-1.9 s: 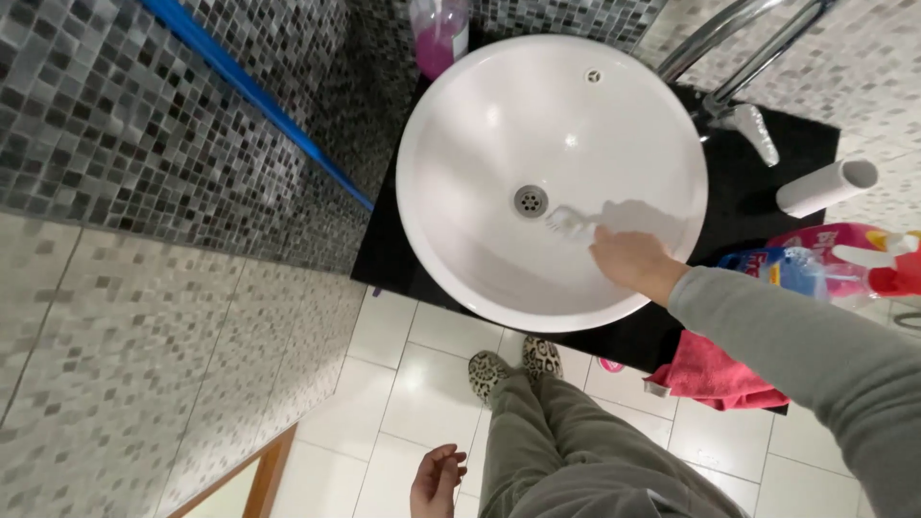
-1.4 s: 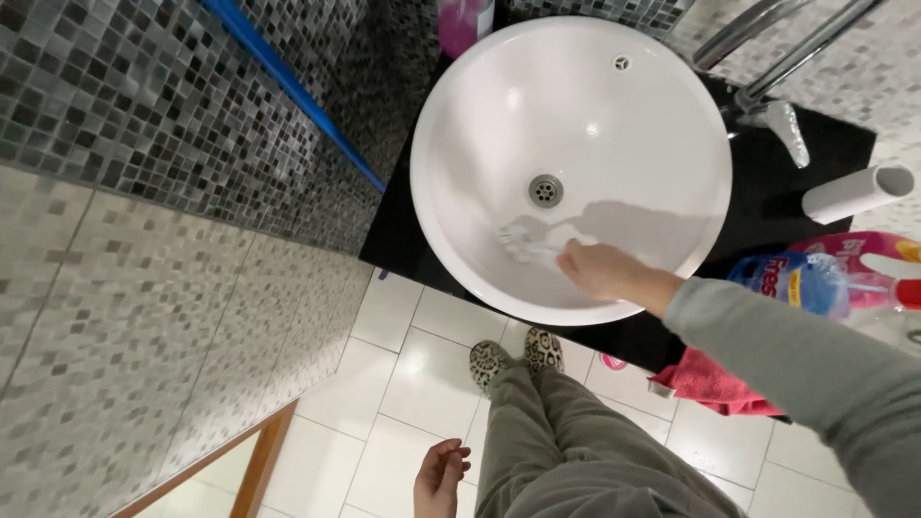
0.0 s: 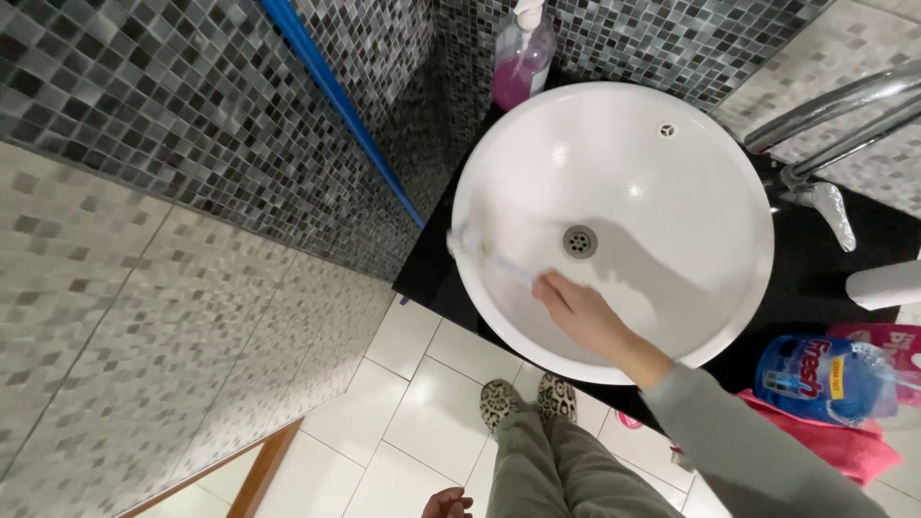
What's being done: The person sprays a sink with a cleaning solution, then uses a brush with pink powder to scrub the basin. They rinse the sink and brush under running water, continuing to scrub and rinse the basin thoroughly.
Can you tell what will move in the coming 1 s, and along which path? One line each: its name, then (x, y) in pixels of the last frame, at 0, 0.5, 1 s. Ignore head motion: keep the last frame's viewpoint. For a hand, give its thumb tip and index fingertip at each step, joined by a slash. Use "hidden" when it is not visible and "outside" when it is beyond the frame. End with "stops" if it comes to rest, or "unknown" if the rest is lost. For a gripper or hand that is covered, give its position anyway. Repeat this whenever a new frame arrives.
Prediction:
white scrub brush: (515, 269) (497, 212) (531, 287)
right hand: (539, 281)/(541, 299) (515, 227)/(530, 240) (548, 303)/(567, 333)

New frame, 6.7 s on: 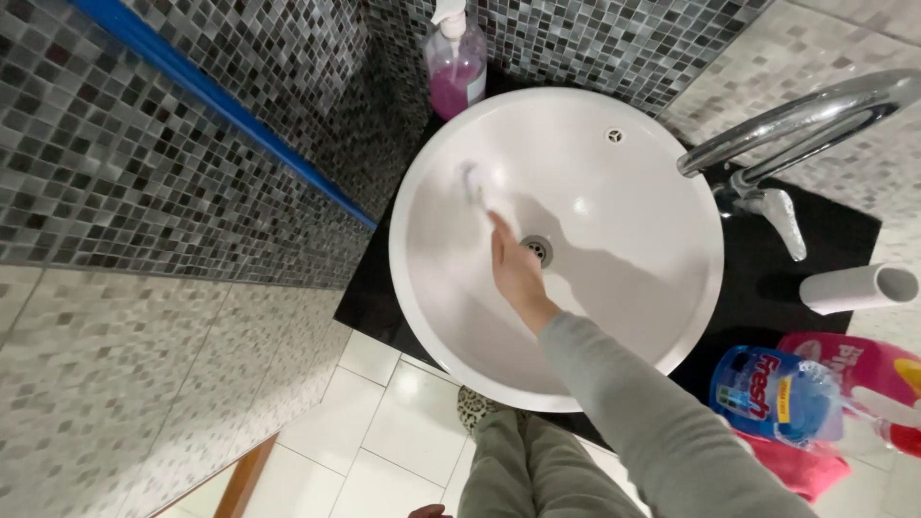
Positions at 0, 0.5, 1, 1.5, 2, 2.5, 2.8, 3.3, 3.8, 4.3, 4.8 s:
white scrub brush: (488, 214) (468, 281) (505, 303) (524, 296) (519, 301) (497, 321) (571, 375) (617, 348) (612, 294) (539, 330) (621, 259)
right hand: (500, 236)/(498, 213) (477, 296)/(469, 274) (516, 308)/(504, 290) (532, 303)/(520, 289) (532, 310)/(517, 296) (516, 329)/(500, 318) (585, 380)/(563, 369) (625, 360)/(608, 343) (628, 315)/(608, 287) (546, 338)/(534, 323) (633, 300)/(618, 258)

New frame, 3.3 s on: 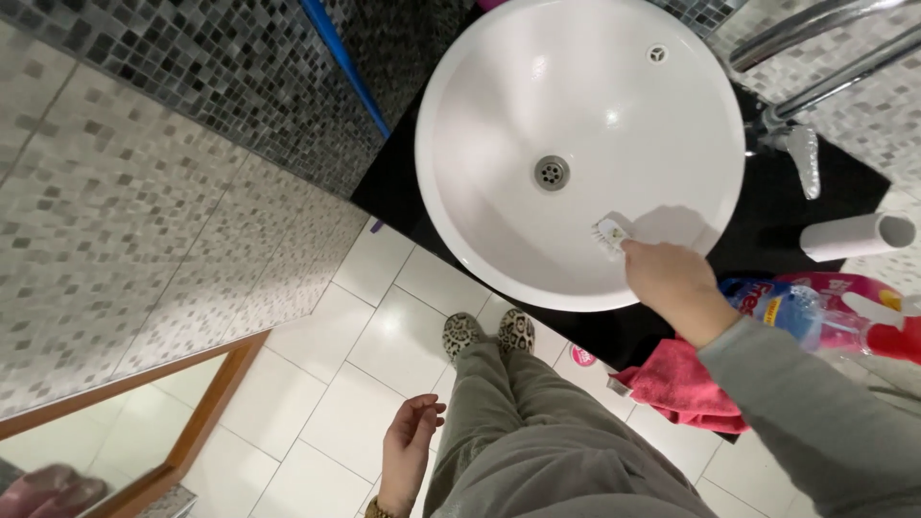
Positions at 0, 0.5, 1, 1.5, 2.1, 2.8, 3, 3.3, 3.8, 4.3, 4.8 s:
white scrub brush: (627, 249) (629, 205) (553, 229) (644, 172) (680, 159) (717, 229) (627, 295) (513, 268) (512, 210) (503, 194) (498, 188)
left hand: (429, 411)/(437, 400) (424, 421)/(432, 410) (428, 423)/(436, 412) (427, 415)/(435, 405) (424, 404)/(432, 395) (406, 395)/(415, 387) (403, 392)/(413, 383) (423, 375)/(435, 367) (492, 286)/(512, 307) (477, 263)/(484, 271) (476, 244)/(482, 258)
right hand: (635, 258)/(618, 247) (641, 224)/(626, 199) (560, 235)/(548, 225) (648, 212)/(640, 172) (684, 209)/(672, 165) (713, 262)/(706, 233) (632, 316)/(627, 287) (520, 285)/(509, 265) (511, 239)/(501, 257) (644, 301)/(637, 319) (741, 324)/(795, 338)

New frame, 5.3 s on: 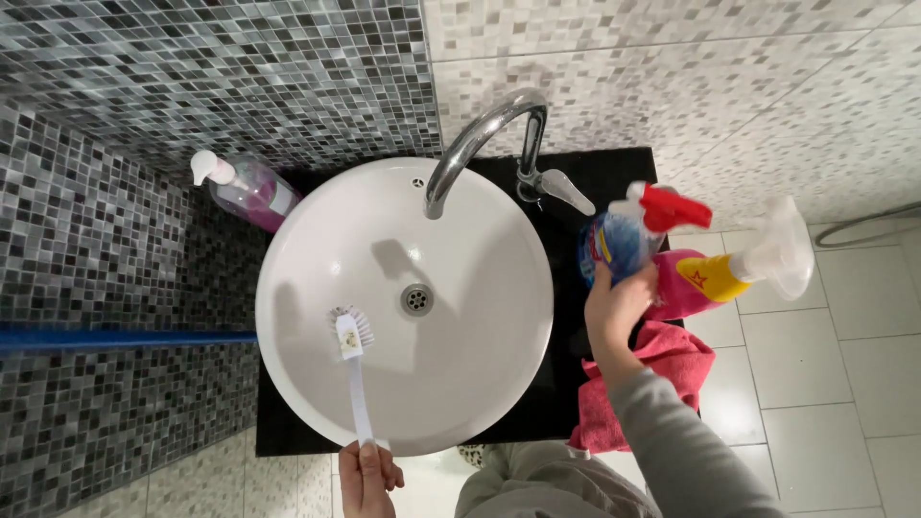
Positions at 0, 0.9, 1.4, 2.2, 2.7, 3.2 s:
white scrub brush: (357, 386) (362, 379) (365, 383) (363, 389) (410, 352) (463, 285)
blue spray bottle with red trigger: (626, 239) (634, 147) stops
left hand: (365, 449)/(379, 453) (368, 445)/(384, 451) (372, 446)/(387, 451) (373, 458)/(389, 460) (418, 411)/(429, 415) (466, 422)/(471, 403)
right hand: (603, 265)/(644, 261) (616, 183)/(635, 189) (552, 189)/(559, 174) (554, 187)/(550, 166) (488, 293)/(486, 295) (468, 295)/(465, 309)

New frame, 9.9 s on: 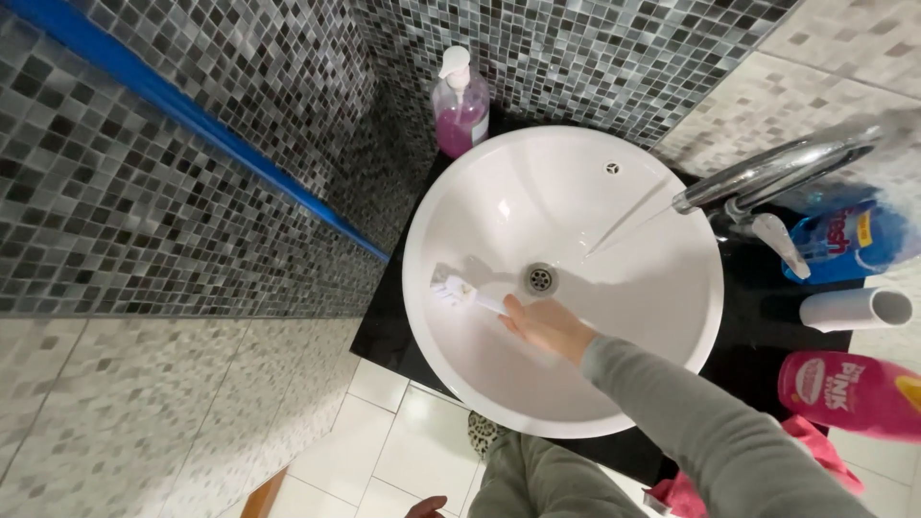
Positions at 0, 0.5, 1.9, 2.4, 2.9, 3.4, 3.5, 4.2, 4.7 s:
white scrub brush: (486, 302) (485, 307) (652, 271) (652, 287) (654, 277) (534, 371) (597, 351) (593, 356) (638, 326)
right hand: (499, 291)/(507, 329) (499, 325)/(513, 324) (664, 267)/(635, 272) (656, 306)/(652, 303) (658, 298)/(661, 272) (550, 367)/(544, 362) (606, 353)/(602, 355) (598, 359)/(592, 354) (643, 329)/(633, 328)

